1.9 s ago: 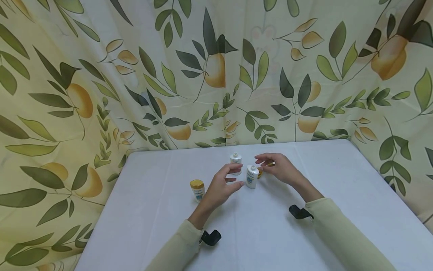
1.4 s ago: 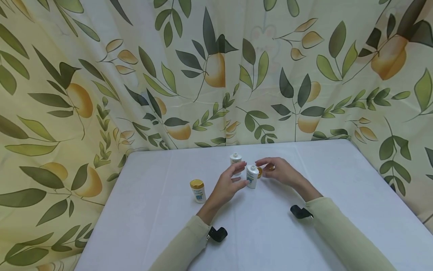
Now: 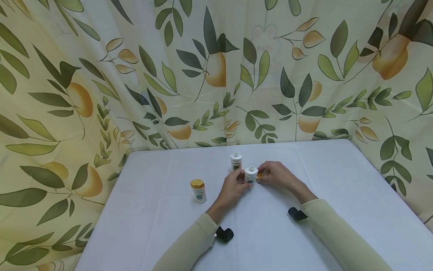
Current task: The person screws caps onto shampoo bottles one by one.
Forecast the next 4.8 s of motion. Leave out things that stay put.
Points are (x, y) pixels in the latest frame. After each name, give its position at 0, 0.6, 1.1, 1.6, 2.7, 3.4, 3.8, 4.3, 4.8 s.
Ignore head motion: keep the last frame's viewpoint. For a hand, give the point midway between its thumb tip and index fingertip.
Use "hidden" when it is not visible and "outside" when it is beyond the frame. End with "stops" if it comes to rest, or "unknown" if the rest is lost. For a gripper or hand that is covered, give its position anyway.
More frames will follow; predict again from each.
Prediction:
small white shampoo bottle: (250, 178) (246, 174) (239, 173) (232, 173) stops
yellow bottle cap: (260, 175) (257, 171) (256, 165) (254, 160) (247, 159) (242, 153) (239, 154) (239, 159) (235, 158)
left hand: (258, 180) (254, 177) (248, 175) (241, 173) stops
right hand: (264, 176) (265, 172) (262, 166) (257, 161) (253, 161) (250, 156) (248, 157) (245, 161) (245, 159)

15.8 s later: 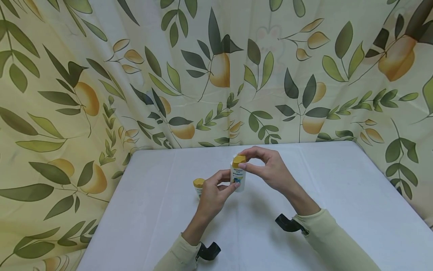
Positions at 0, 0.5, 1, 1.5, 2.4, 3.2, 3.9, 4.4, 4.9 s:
small white shampoo bottle: (237, 177) (237, 177) (237, 176) (238, 175) (239, 175) (234, 181) (227, 180) (222, 182) (220, 186)
yellow bottle cap: (239, 160) (239, 160) (239, 160) (240, 160) (240, 160) (233, 168) (227, 169) (222, 171) (219, 175)
left hand: (245, 178) (245, 178) (245, 177) (246, 177) (246, 178) (241, 175) (234, 174) (231, 176) (227, 180)
right hand: (248, 162) (247, 161) (248, 160) (246, 161) (245, 162) (237, 170) (232, 169) (229, 171) (225, 175)

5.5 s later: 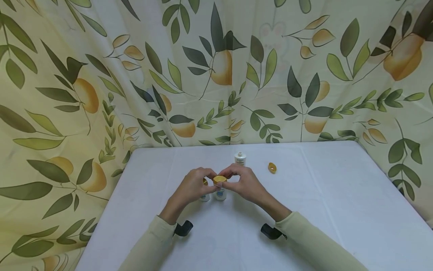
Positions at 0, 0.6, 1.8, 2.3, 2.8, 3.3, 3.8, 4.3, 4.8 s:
left hand: (227, 184) (226, 185) (233, 165) (239, 154) (247, 154) (249, 157) (248, 159) (248, 159) (246, 150)
right hand: (225, 180) (225, 181) (258, 167) (275, 162) (280, 166) (281, 167) (279, 167) (278, 168) (277, 165)

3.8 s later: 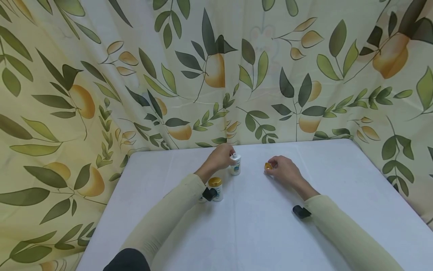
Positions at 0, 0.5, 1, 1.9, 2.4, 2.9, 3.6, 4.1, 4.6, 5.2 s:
small white shampoo bottle: (235, 165) (235, 164) (234, 155) (224, 153) (223, 156) (221, 154) (220, 164) (225, 168) (230, 169) (234, 169)
yellow bottle cap: (268, 166) (266, 166) (265, 163) (260, 160) (258, 160) (259, 157) (257, 155) (252, 157) (250, 154) (244, 150)
left hand: (243, 160) (243, 160) (240, 150) (232, 144) (230, 145) (230, 151) (229, 164) (234, 169) (239, 169) (243, 169)
right hand: (274, 167) (274, 168) (273, 165) (267, 162) (265, 161) (265, 158) (262, 156) (257, 156) (256, 154) (252, 152)

